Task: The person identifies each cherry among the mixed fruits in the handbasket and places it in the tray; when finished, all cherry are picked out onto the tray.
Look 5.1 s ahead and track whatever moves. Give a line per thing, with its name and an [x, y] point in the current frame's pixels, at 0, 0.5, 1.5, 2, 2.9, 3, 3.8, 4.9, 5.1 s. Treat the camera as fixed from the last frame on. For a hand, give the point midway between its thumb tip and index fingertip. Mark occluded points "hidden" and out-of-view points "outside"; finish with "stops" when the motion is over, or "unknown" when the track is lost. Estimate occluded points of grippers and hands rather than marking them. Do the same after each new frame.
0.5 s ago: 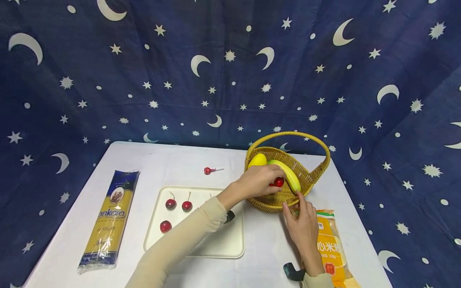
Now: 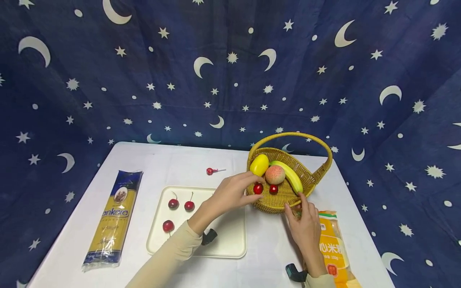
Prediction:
dark red cherry: [258, 189] [228, 193] [183, 217] [185, 223] [191, 227] stops
left hand: [265, 190] [236, 192] [188, 218] [189, 225] [202, 222] [203, 220] [248, 197] [275, 190] [278, 188]

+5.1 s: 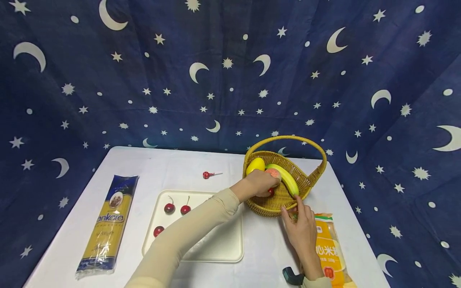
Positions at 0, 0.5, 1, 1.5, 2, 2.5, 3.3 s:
dark red cherry: [271, 192] [271, 191] [271, 190] [270, 189] [266, 185] [246, 184] [201, 204]
left hand: [274, 191] [271, 196] [270, 198] [274, 192] [269, 187] [250, 185] [205, 205]

